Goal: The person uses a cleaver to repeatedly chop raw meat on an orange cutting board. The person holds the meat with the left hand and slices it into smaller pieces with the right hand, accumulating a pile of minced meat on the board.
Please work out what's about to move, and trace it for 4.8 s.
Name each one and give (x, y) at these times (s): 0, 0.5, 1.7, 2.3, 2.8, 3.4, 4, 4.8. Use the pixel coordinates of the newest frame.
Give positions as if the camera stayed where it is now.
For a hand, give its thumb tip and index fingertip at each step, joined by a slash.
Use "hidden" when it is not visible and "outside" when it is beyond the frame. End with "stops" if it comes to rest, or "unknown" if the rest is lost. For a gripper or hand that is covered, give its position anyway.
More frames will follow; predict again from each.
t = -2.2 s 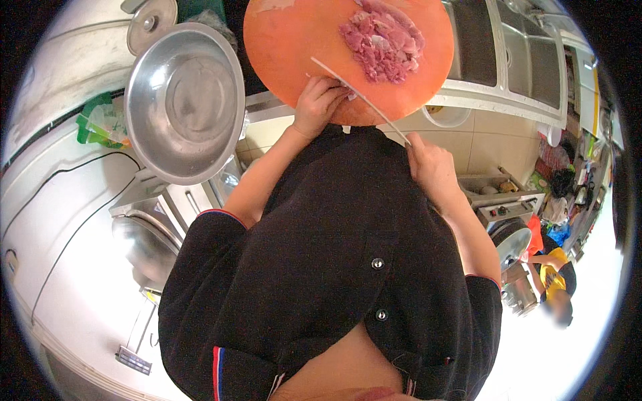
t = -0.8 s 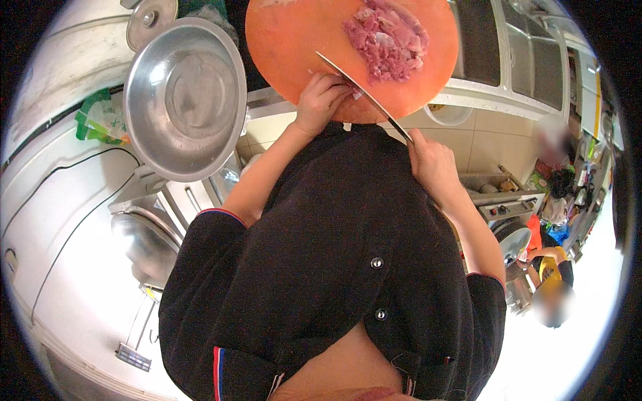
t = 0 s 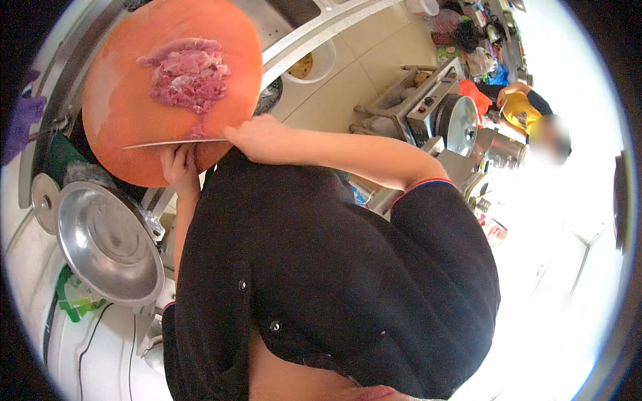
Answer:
steel cleaver: (178, 142) (178, 125) (193, 94) (197, 132) (193, 127) (165, 135) (149, 117) (167, 131)
small chunk of raw meat: (191, 149) (194, 140) (196, 141) (198, 139) (199, 137) (196, 142) (187, 136) (177, 140)
right hand: (248, 144)/(234, 134) (234, 131)/(232, 124) (247, 110)/(245, 101) (267, 134)/(266, 128) (254, 132)/(254, 124) (230, 131)/(227, 125) (197, 113)/(199, 104) (228, 130)/(223, 123)

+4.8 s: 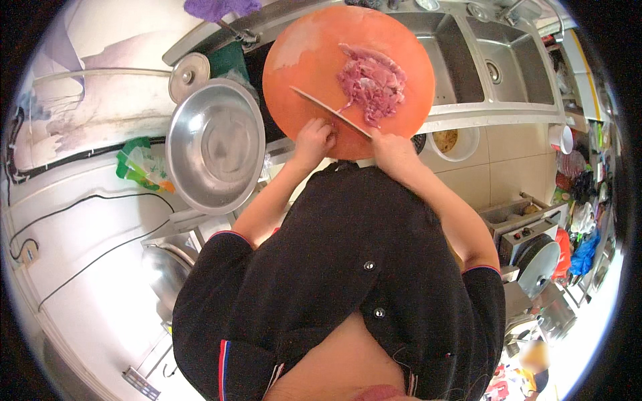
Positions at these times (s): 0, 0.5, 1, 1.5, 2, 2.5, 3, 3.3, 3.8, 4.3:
steel cleaver: (332, 111) (375, 63) (426, 76) (370, 127) (375, 92) (343, 127) (375, 89) (376, 97) (370, 112) (382, 125)
long strip of raw meat: (377, 57) (378, 60) (379, 63) (358, 31) (319, 46) (312, 73) (330, 120) (325, 115) (298, 123) (297, 122)
pile of sliced raw meat: (371, 87) (359, 84) (369, 88) (369, 88) (376, 76) (373, 77) (380, 69) (375, 76) stops
left hand: (330, 136)/(329, 131) (347, 110)/(351, 103) (369, 65)/(367, 55) (361, 28)/(363, 26) (315, 41)/(318, 43) (303, 66)/(310, 69) (324, 123)/(323, 126) (333, 121)/(326, 112) (347, 114)/(347, 106) (347, 112)/(347, 105)
right hand: (377, 145)/(376, 138) (392, 107)/(397, 100) (432, 128)/(430, 125) (416, 160)/(417, 153) (419, 111)/(417, 104) (390, 138)/(385, 127) (412, 119)/(415, 116) (414, 133)/(419, 130) (413, 155)/(415, 149) (426, 173)/(429, 172)

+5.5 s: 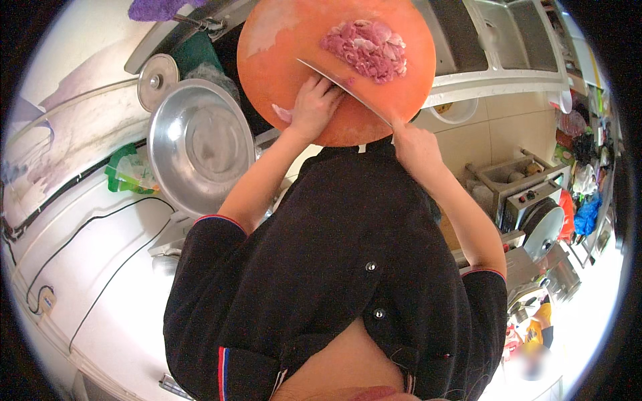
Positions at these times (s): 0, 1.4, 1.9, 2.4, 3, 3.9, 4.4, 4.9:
steel cleaver: (345, 89) (334, 65) (357, 67) (351, 98) (348, 100) (352, 103) (331, 83) (351, 100)
long strip of raw meat: (286, 113) (308, 91) (322, 94) (286, 113) stops
left hand: (339, 95)/(341, 86) (323, 87)/(326, 78) (331, 97)/(332, 86) (339, 98)/(338, 87) stops
right hand: (403, 138)/(400, 128) (357, 97)/(359, 95) (396, 113)/(395, 111) (407, 152)/(405, 141) (406, 154)/(400, 140) (406, 155)/(403, 146) (393, 131)/(390, 124) (408, 158)/(406, 147)

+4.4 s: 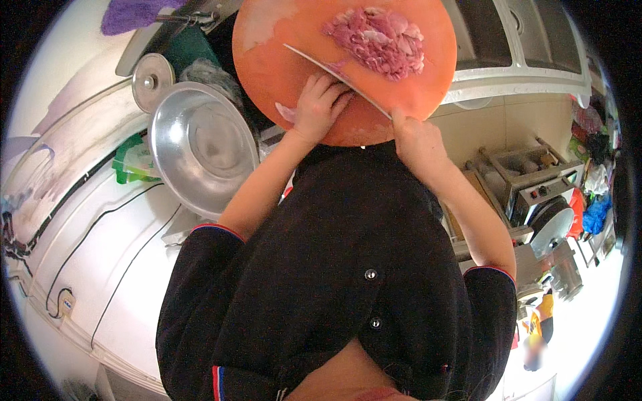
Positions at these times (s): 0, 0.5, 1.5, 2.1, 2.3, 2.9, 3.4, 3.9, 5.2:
steel cleaver: (338, 77) (361, 97) (378, 80) (363, 110) (340, 83) (372, 75) (343, 88) (334, 81) (342, 89)
right hand: (405, 131)/(402, 123) (420, 161)/(419, 150) (423, 145)/(424, 134) (413, 172)/(411, 162) (396, 151)/(394, 142) (416, 142)/(421, 132) (398, 150)/(397, 140) (390, 142)/(387, 128) (398, 155)/(396, 144)

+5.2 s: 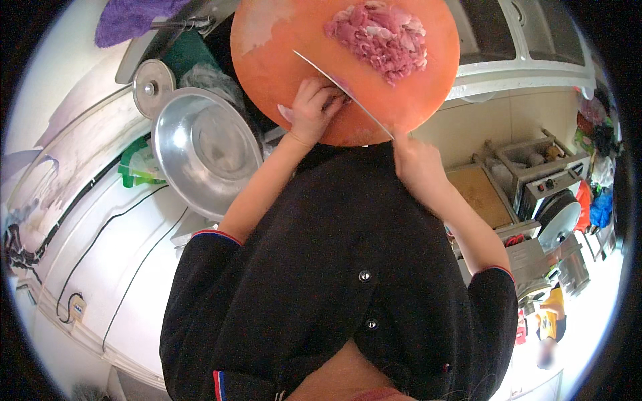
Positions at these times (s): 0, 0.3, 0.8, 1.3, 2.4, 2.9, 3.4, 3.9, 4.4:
steel cleaver: (344, 89) (347, 99) (374, 52) (348, 48) (329, 69) (377, 58) (379, 72) (367, 90) (357, 93)
long strip of raw meat: (288, 113) (286, 116) (319, 94) (312, 83) (310, 83) (337, 84) (294, 110) stops
left hand: (339, 99)/(336, 93) (337, 100)/(333, 91) (324, 88)/(322, 81) (315, 82)/(312, 69) (321, 80)/(323, 67) (334, 88)/(334, 73) (351, 89)/(351, 79) (347, 92)/(348, 83) (347, 90)/(344, 81)
right hand: (403, 154)/(401, 143) (403, 154)/(401, 144) (406, 99)/(404, 92) (383, 94)/(384, 87) (369, 106)/(373, 98) (418, 103)/(417, 94) (421, 140)/(424, 131) (412, 160)/(415, 154) (406, 165)/(406, 156)

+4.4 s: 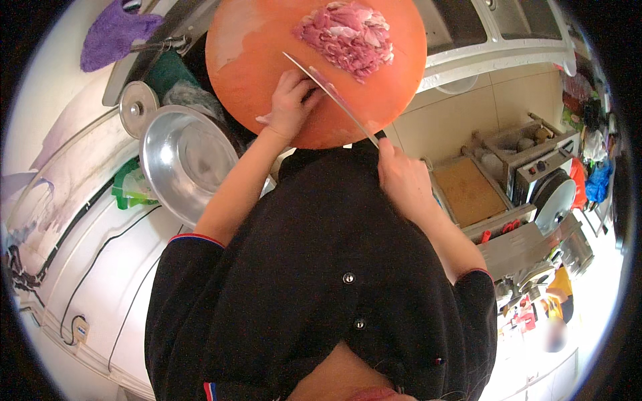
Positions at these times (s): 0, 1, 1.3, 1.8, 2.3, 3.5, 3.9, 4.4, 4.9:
steel cleaver: (330, 93) (309, 71) (316, 78) (337, 79) (310, 75) (341, 76) (329, 86) (312, 70) (298, 64)
right hand: (385, 160)/(384, 151) (370, 130)/(372, 123) (375, 136)/(375, 129) (392, 137)/(394, 126) (372, 135)/(372, 127) (393, 132)/(397, 127) (381, 146)/(383, 140) (368, 132)/(368, 126) (357, 119)/(358, 113)

